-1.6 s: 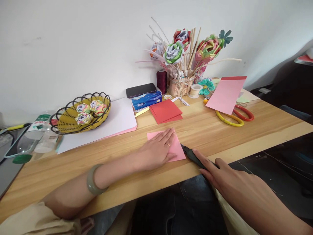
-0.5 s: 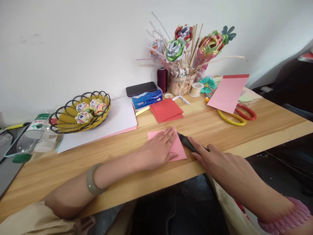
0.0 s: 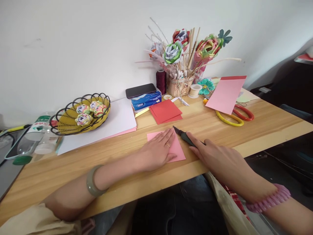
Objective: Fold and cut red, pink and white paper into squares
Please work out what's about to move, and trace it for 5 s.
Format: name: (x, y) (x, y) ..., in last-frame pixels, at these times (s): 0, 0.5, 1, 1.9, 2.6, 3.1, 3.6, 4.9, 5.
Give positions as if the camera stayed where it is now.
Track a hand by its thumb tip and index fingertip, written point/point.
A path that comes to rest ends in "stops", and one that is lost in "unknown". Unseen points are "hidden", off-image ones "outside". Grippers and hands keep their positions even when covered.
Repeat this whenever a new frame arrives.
dark green craft knife: (191, 141) (203, 137) (206, 137) (199, 163) (197, 157) (197, 157) hidden (193, 153) (194, 157)
pink paper square: (166, 147) (161, 146) (159, 134) (159, 135) (159, 136) (161, 135) (162, 136) (161, 139) (162, 141)
left hand: (177, 155)/(174, 134) (160, 141)/(159, 122) (150, 132)/(147, 137) (151, 129)/(148, 133) (152, 130)/(147, 136) (168, 132)/(169, 120) (170, 137)/(170, 124) (170, 140)/(171, 128) (170, 141)/(169, 128)
right hand: (195, 149)/(189, 132) (206, 144)/(201, 127) (210, 144)/(204, 128) (210, 172)/(195, 151) (204, 163)/(193, 144) (208, 162)/(193, 142) unknown

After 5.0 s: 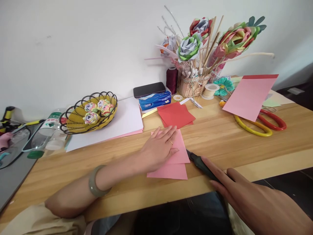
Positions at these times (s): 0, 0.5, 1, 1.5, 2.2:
dark green craft knife: (208, 170) (204, 169) (203, 164) (199, 153) (199, 146)
right hand: (221, 183)/(206, 156) (216, 178)/(203, 152) (214, 172)/(203, 149) (207, 159)/(199, 141) (205, 154)/(198, 137)

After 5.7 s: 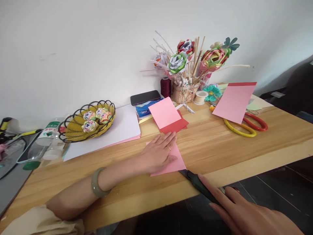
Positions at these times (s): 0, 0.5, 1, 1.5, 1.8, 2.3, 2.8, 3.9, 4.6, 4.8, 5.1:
dark green craft knife: (205, 191) (206, 190) (206, 184) (199, 171) (198, 167) (196, 164) (193, 158) (199, 149) (215, 150) stops
pink paper square: hidden (167, 159) (167, 158) (167, 158) (167, 158) (168, 156) (168, 156) (168, 156) (162, 117) (160, 117) (177, 113)
right hand: (218, 202)/(206, 175) (219, 202)/(207, 174) (217, 193)/(202, 168) (213, 181)/(200, 158) (208, 175)/(197, 155) (204, 169)/(194, 150) (200, 163)/(191, 147) (204, 156)/(199, 138) (217, 157)/(212, 137) stops

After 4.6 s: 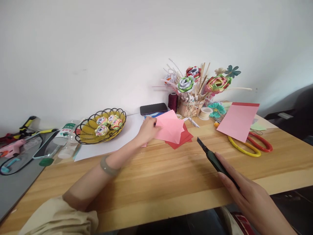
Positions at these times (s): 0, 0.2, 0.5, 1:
pink paper square: (169, 129) (166, 129) (183, 127) (191, 141)
left hand: (161, 128)/(162, 130) (161, 123)/(160, 123) (172, 120)/(173, 111) (165, 111)/(169, 110)

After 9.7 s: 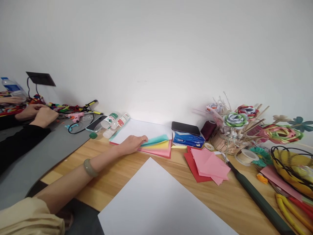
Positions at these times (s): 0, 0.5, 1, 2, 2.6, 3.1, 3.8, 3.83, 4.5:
white paper sheet: hidden (181, 209) (170, 204) (174, 206) (176, 205) (177, 199) (174, 199) (174, 198) (174, 194)
turquoise paper sheet: (153, 140) (119, 131) stops
left hand: (144, 141)/(146, 143) (158, 216)/(167, 197) outside (175, 187)/(182, 191) (171, 186)/(179, 191) (173, 185)/(177, 187) (168, 188)/(174, 182) (168, 187)/(174, 182) (169, 181)/(173, 178)

